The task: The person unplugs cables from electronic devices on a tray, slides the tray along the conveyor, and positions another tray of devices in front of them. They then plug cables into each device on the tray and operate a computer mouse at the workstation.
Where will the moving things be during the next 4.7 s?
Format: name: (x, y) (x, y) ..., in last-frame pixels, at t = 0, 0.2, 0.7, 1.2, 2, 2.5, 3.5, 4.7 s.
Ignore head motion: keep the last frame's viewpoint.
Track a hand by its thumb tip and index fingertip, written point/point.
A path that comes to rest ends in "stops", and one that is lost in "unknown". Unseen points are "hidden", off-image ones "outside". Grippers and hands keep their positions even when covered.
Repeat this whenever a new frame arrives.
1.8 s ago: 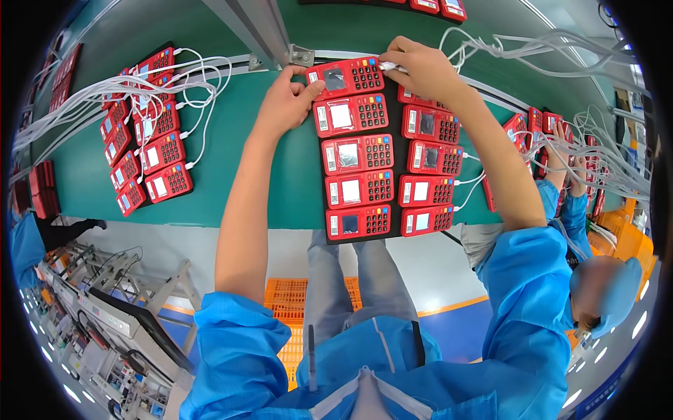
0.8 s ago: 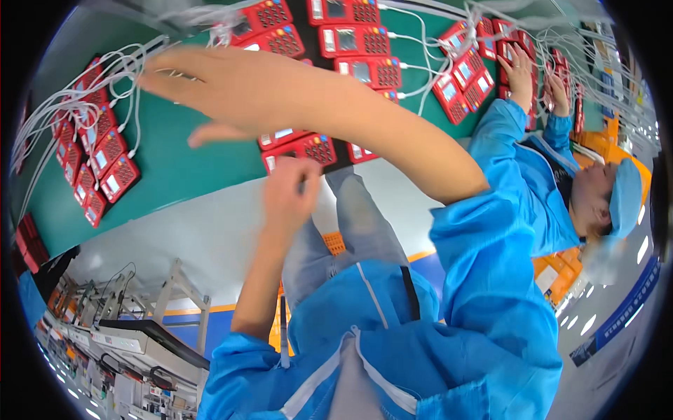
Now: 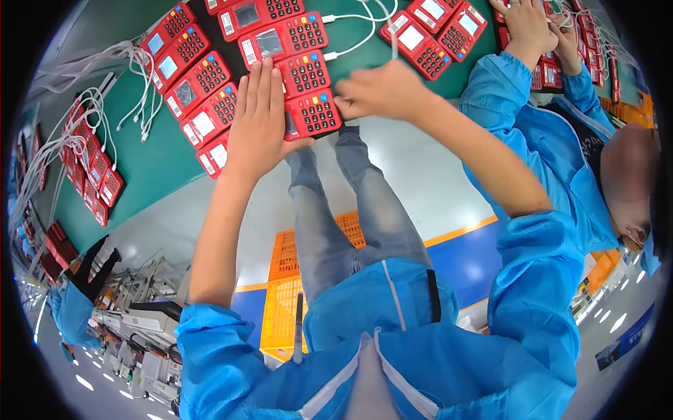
bunch of white charging cables: (379, 21) outside outside outside outside outside outside outside
right hand: (342, 99)/(357, 87) (351, 64)/(356, 54) (332, 73)/(345, 58) (365, 25)/(399, 27) (341, 11)/(354, 3) (317, 19)/outside outside (284, 13)/outside

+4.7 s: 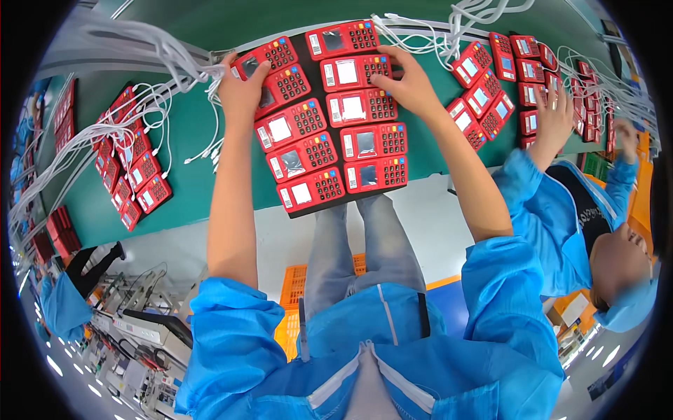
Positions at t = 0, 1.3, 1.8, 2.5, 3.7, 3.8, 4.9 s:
black tray of red card terminals: (326, 118) (317, 124) (333, 123) (334, 119) (335, 116) (339, 110) (323, 58)
left hand: (267, 61)/(237, 56) (294, 126)/(243, 107) (316, 134)/(274, 108) (310, 155)/(267, 139) (323, 178)/(265, 154) (324, 174)/(266, 149) (347, 166)/(335, 157)
right hand: (374, 78)/(379, 49) (366, 104)/(380, 60) (408, 120)/(414, 97) (389, 136)/(398, 103) (413, 155)/(418, 137) (415, 151)/(420, 135) outside

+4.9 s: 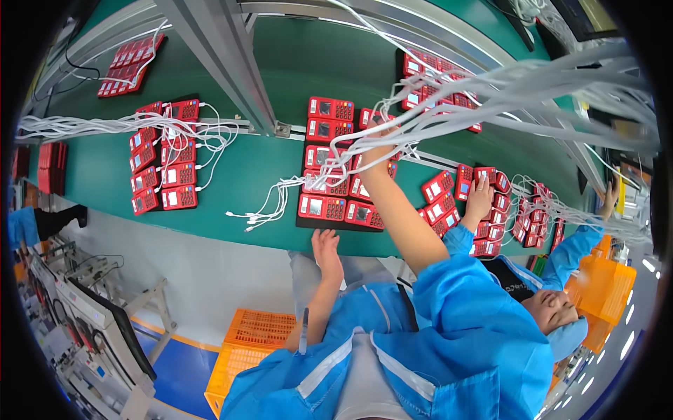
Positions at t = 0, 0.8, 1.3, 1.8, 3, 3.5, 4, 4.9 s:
black tray of red card terminals: (348, 165) (354, 137) (368, 111) (372, 91) (397, 82) stops
black tray of red card terminals: (131, 65) (131, 65) (131, 65) (131, 65) (131, 65) (152, 71) (101, 114) (96, 124)
bunch of white charging cables: (163, 131) (163, 131) (163, 131) (163, 131) (163, 131) (163, 131) (163, 131) (174, 120)
left hand: (328, 236)/(320, 227) (323, 175)/(314, 161) (322, 116)/(311, 105) (343, 205)/(336, 192) (156, 198)/(151, 192) (151, 215)/(155, 209) (142, 223)/(145, 216) (151, 202)/(153, 199)
right hand: (372, 123)/(383, 121) (433, 142)/(436, 143) (415, 138)/(406, 138) (393, 134)/(391, 129) (132, 122)/(135, 120) (194, 54)/(193, 56) (113, 114)/(123, 108) (171, 196)/(172, 189)

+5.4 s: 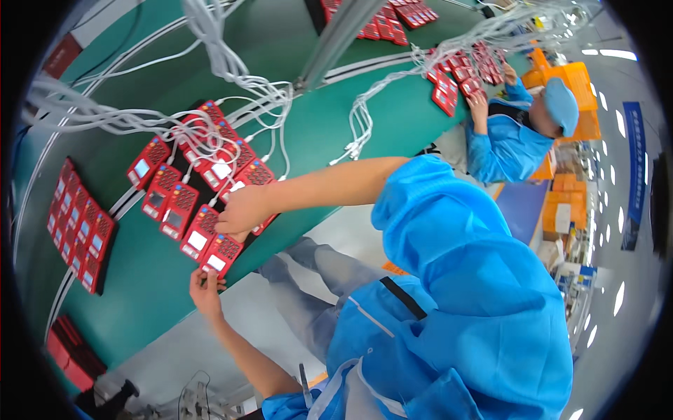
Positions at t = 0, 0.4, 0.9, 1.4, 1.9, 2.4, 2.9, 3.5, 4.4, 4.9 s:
bunch of white charging cables: (195, 136) (218, 124) (217, 125) (215, 110) (219, 92) (214, 104) (222, 77) (237, 81) (136, 153) (136, 153)
bunch of white charging cables: (268, 103) (268, 103) (268, 103) (268, 103) (268, 103) (268, 103) (268, 103) (268, 103) (278, 115) (278, 112)
left hand: (211, 269)/(208, 268) (194, 250)/(190, 251) (193, 245)/(191, 248) (174, 225)/(168, 227) (179, 220)/(177, 224) (165, 206)/(161, 204) (150, 174)/(137, 169) (149, 177)/(138, 169) (288, 214)/(255, 175) (283, 217)/(240, 179)
right hand: (236, 235)/(230, 224) (224, 200)/(216, 194) (223, 205)/(223, 190) (201, 177)/(190, 174) (209, 154)/(196, 151) (194, 166)/(179, 157) (179, 128)/(172, 125) (178, 137)/(170, 128) (290, 177)/(283, 171) (289, 166)/(289, 157)

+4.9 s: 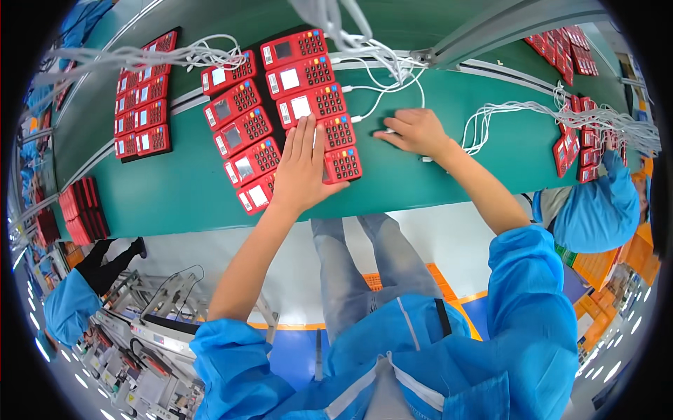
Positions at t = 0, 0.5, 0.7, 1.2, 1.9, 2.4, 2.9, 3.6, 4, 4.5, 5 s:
bunch of white charging cables: (394, 71) (392, 68) (398, 61) (400, 50) (402, 40) (402, 19) (401, 24) (358, 68) stops
left hand: (347, 183)/(320, 123) (346, 182)/(315, 122) (348, 186)/(315, 124) (339, 146)/(302, 102) (313, 90)/(286, 58) (293, 66)/(282, 44) (280, 66)/(273, 45) (235, 69)/(222, 62) (237, 70)/(215, 60) (240, 103)/(210, 92) (240, 97)/(207, 86)
right hand: (380, 134)/(384, 125) (354, 137)/(348, 114) (361, 119)/(365, 97) (348, 103)/(346, 88) (341, 68)/(336, 58) (332, 38)/(325, 25) (326, 47)/(323, 21) (317, 69)/(311, 47) (325, 95)/(320, 80) (321, 97)/(317, 73) (338, 115)/(331, 102)

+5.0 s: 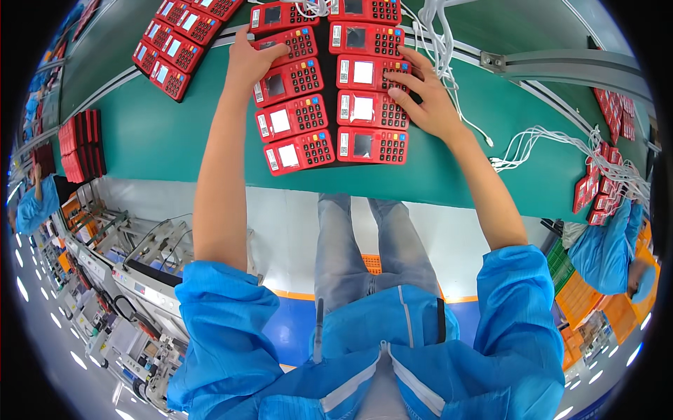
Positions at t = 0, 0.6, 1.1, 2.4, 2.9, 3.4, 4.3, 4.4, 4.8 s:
black tray of red card terminals: (330, 79) (331, 80) (328, 78) (330, 84) (335, 73) outside outside stops
red card terminal with keypad: (372, 110) (372, 110) (373, 109) (374, 111) (395, 108) (436, 53) (334, 119) (308, 126) (163, 124)
left hand: (288, 46)/(251, 28) (293, 79)/(251, 50) (293, 77)/(252, 47) (305, 150)/(263, 113) (318, 163)/(269, 115) (313, 21)/outside (293, 95)/(292, 86) (290, 108)/(285, 98) (159, 114)/(159, 116)
right hand: (395, 93)/(390, 77) (389, 99)/(389, 79) (398, 125)/(391, 104) (388, 139)/(410, 94) (412, 109)/(415, 102) (458, 63)/(444, 57) (347, 137)/(342, 121) (326, 142)/(323, 125) outside

